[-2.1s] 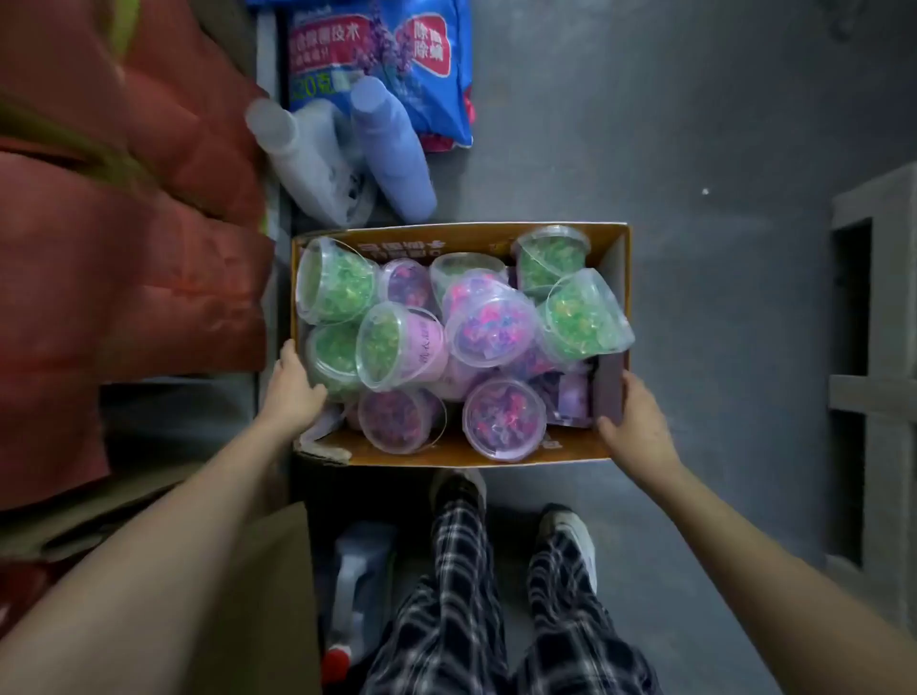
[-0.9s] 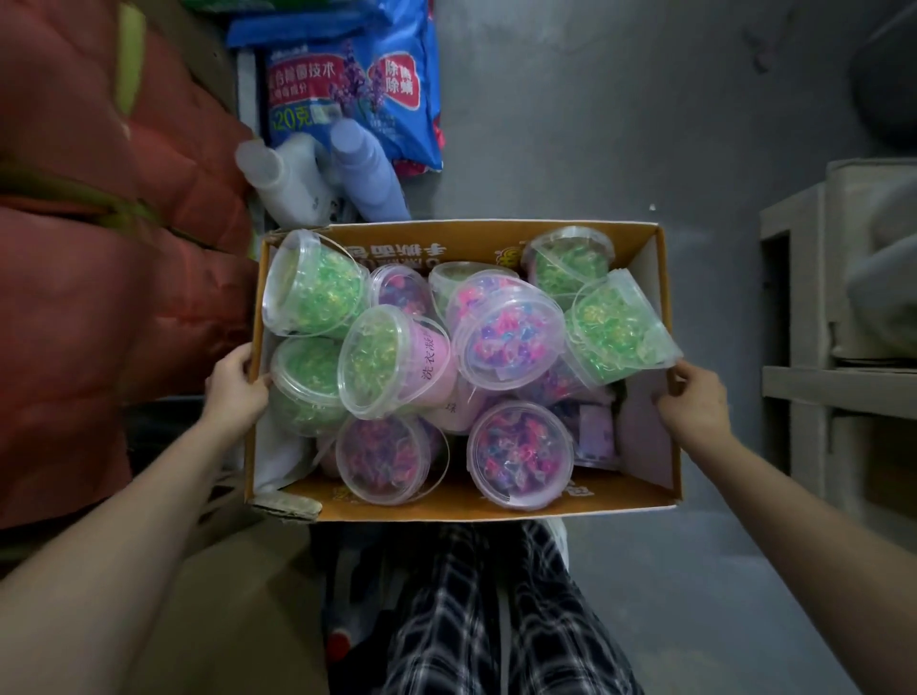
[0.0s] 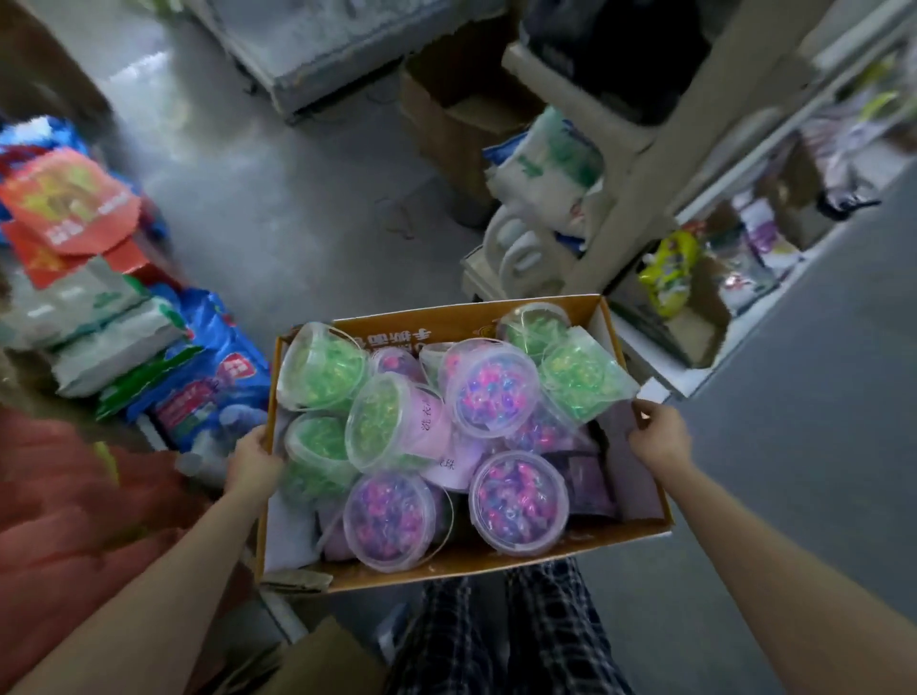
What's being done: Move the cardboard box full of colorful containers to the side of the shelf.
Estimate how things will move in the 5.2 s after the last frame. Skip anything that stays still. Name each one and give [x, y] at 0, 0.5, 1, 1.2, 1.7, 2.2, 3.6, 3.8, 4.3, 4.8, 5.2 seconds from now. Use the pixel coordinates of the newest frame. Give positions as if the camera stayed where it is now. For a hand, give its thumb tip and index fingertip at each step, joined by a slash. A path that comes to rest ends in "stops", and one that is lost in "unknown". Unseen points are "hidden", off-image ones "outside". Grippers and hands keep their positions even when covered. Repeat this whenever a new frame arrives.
open orange cardboard box: [458, 438] [703, 495] outside outside outside outside outside outside outside outside outside
clear tub of green pods with pink label: [398, 424] [674, 432] outside outside outside outside outside outside outside outside outside
clear tub of pink and blue pods: [491, 387] [795, 480] outside outside outside outside outside outside outside outside outside
clear tub of green pods: [318, 454] [560, 397] [901, 479] outside outside outside outside outside outside outside outside
clear tub of purple pods with pink label: [456, 461] [672, 506] outside outside outside outside outside outside outside outside outside
clear tub of green pods: [322, 368] [650, 334] outside outside outside outside hidden hidden outside outside outside
clear tub of pink and purple pods: [393, 364] [714, 380] outside outside hidden hidden hidden hidden outside outside outside
left hand: [289, 439]/[291, 445] [592, 369]/[569, 371] outside outside outside outside unknown
right hand: [625, 423]/[623, 408] outside/[906, 627] outside outside outside outside outside outside outside outside outside

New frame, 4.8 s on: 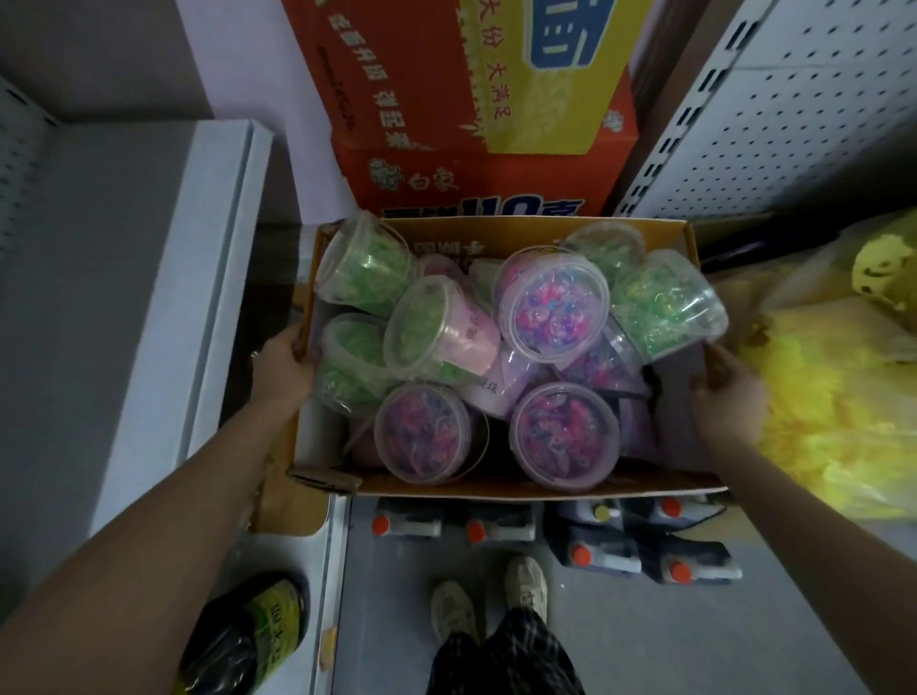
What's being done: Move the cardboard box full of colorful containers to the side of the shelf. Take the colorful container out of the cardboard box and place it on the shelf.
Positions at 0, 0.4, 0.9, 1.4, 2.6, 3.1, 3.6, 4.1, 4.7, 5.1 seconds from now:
clear tub of green pods with pink label: [441, 332] [441, 323] [440, 338] [441, 338] [441, 320] [450, 306] [402, 300] [397, 308] [373, 321] [377, 321]
clear tub of pink and blue pods: [552, 304] [551, 298] [552, 309] [554, 310] [554, 307] [554, 307] [548, 310] [540, 310] [542, 312] [514, 306]
clear tub of pink and purple pods: [438, 268] [438, 262] [438, 267] [437, 267] hidden hidden hidden hidden [439, 299] [439, 299]
left hand: [321, 342]/[318, 329] [335, 346]/[308, 318] [337, 373]/[317, 331] [348, 389]/[335, 341] [473, 357]/[409, 317] [490, 319]/[404, 276] [437, 323]/[358, 263] [433, 333]/[352, 273] [408, 344]/[328, 288] [413, 346]/[335, 288]
right hand: [696, 378]/[699, 346] [698, 388]/[710, 338] [698, 406]/[717, 344] [698, 409]/[714, 349] [596, 359]/[628, 294] [621, 345]/[633, 283] [592, 341]/[531, 246] [563, 377]/[532, 257] [582, 266]/[564, 228] [557, 339]/[527, 258]

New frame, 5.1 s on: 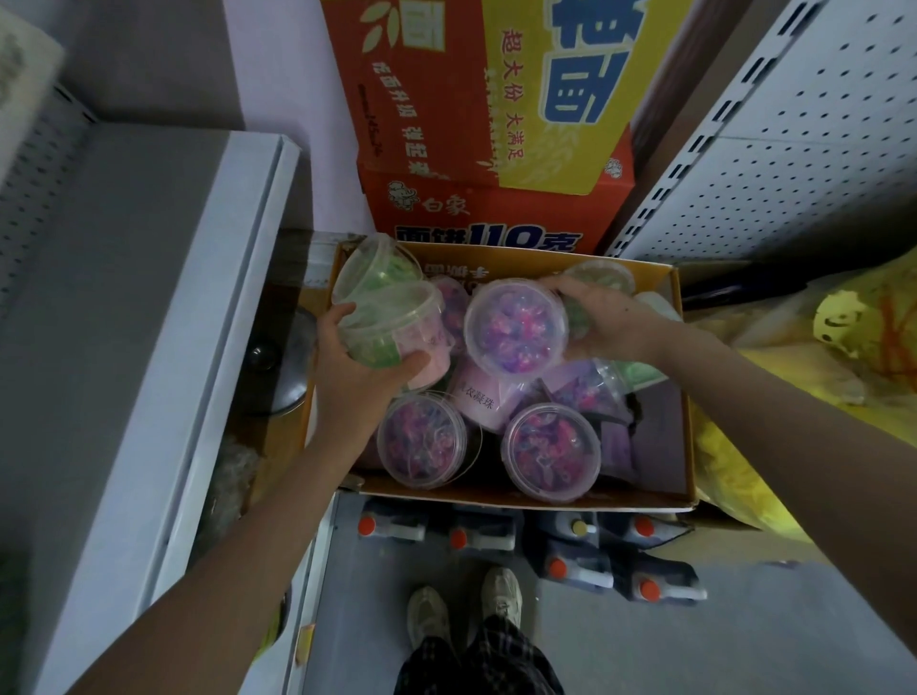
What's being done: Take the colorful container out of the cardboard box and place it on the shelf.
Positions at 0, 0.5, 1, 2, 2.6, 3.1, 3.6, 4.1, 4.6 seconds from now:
clear tub of green pods with pink label: [396, 332] [377, 333] [299, 315] hidden hidden hidden hidden hidden hidden
clear tub of pink and blue pods: [516, 328] [480, 318] [486, 280] hidden hidden hidden hidden hidden hidden
left hand: [425, 357]/[360, 301] [407, 360]/[340, 299] [345, 348]/[251, 276] unknown
right hand: [551, 361]/[530, 287] [495, 368]/[492, 276] [472, 331]/[529, 255] unknown

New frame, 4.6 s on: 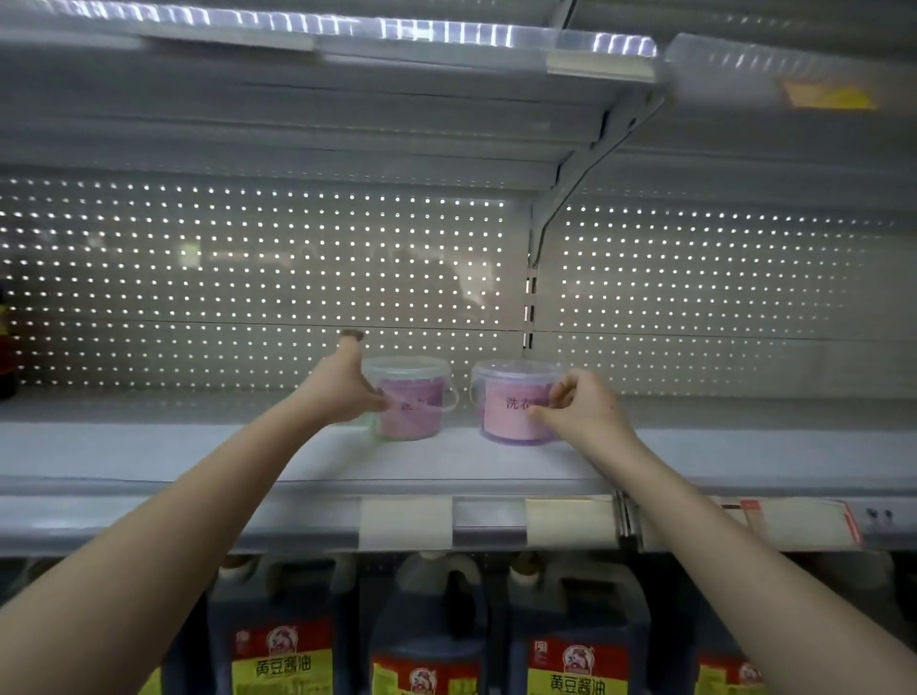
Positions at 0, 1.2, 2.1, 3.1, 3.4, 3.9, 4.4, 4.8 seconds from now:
left hand: [386, 404]/[359, 333] outside outside outside outside outside outside outside
right hand: [531, 414]/[549, 401] outside unknown

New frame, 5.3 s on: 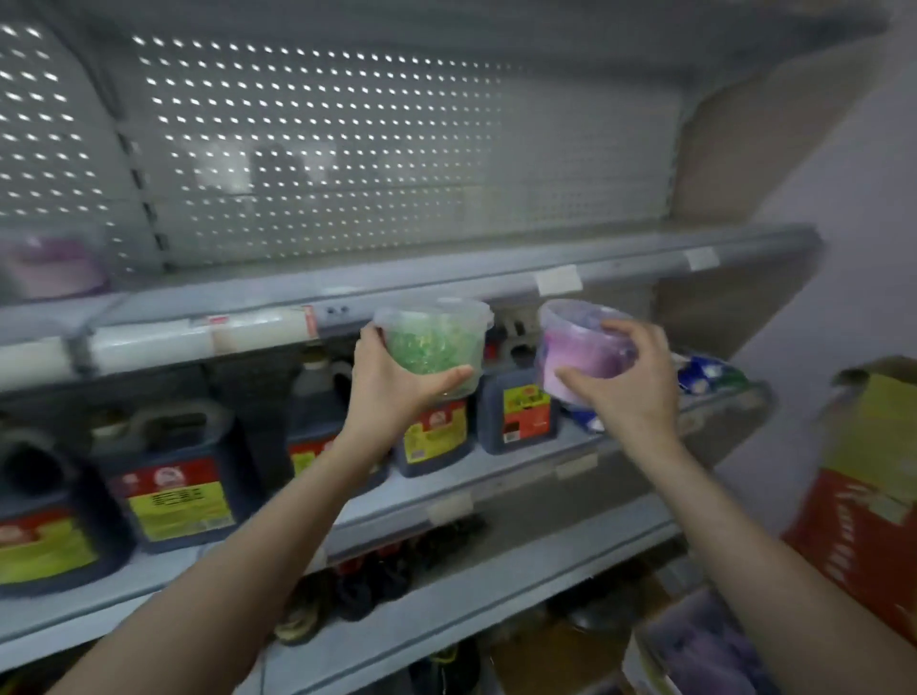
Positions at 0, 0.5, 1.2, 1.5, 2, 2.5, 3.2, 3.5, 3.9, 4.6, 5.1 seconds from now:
clear tub of green pods: [433, 344] [101, 256] [25, 277] stops
clear tub of purple pods with pink label: [585, 353] [290, 246] [159, 264] stops
clear tub of green pods: [756, 594] [756, 594] [756, 594] [756, 594] [756, 594] [756, 594] [756, 594] [757, 591] [757, 594] [752, 565] [704, 468]
clear tub of green pods: outside outside outside outside outside outside outside outside outside outside [848, 563]
left hand: [470, 369]/[403, 322] [109, 272]/[22, 227] outside [149, 314]/[145, 293] [470, 450]/[467, 432] [661, 553]/[664, 541] [723, 607]/[709, 590] [776, 615]/[737, 591] [779, 610]/[717, 582] [775, 587]/[725, 547] [730, 495]/[671, 453]
right hand: [562, 375]/[595, 329] [255, 265]/[279, 206] [175, 277]/[205, 222] [349, 324]/[342, 282] [610, 483]/[594, 445] [812, 662]/[810, 626] outside/[818, 689] outside [828, 693]/outside [841, 692]/outside [817, 577]/[877, 566]

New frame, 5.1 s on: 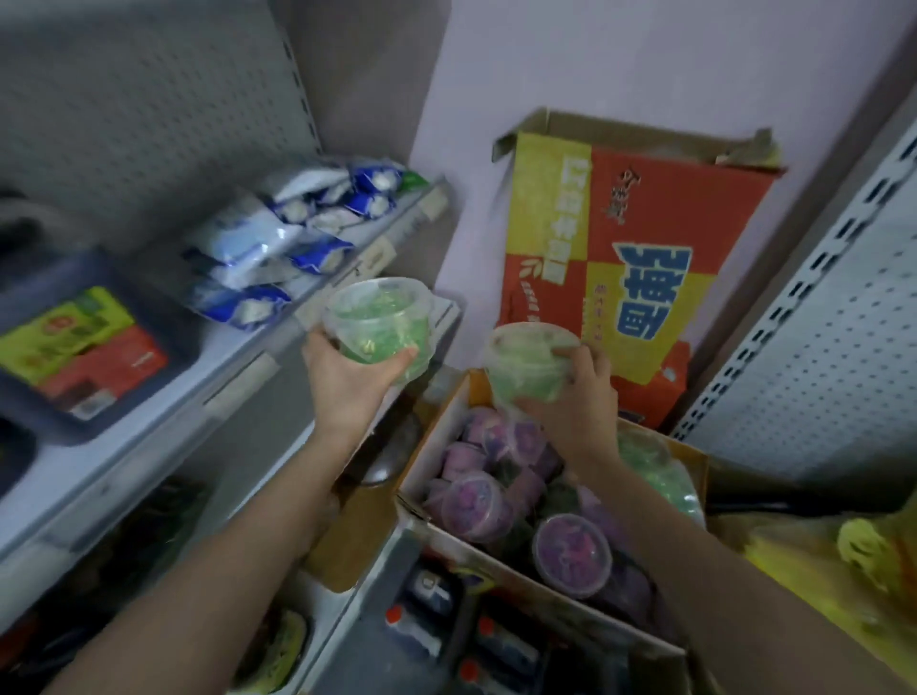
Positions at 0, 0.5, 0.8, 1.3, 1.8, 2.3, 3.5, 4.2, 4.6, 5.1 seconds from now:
clear tub of green pods: [380, 327] outside hidden hidden hidden hidden hidden hidden hidden hidden
clear tub of green pods: [530, 364] [226, 166] hidden hidden hidden hidden hidden hidden hidden hidden
clear tub of pink and purple pods: [516, 438] [516, 438] [516, 438] [516, 438] [516, 438] [516, 438] [516, 438] [515, 438] [518, 441] [579, 429]
left hand: [412, 350]/[340, 321] outside unknown
right hand: [509, 394]/[551, 354] [192, 275]/[264, 81] unknown

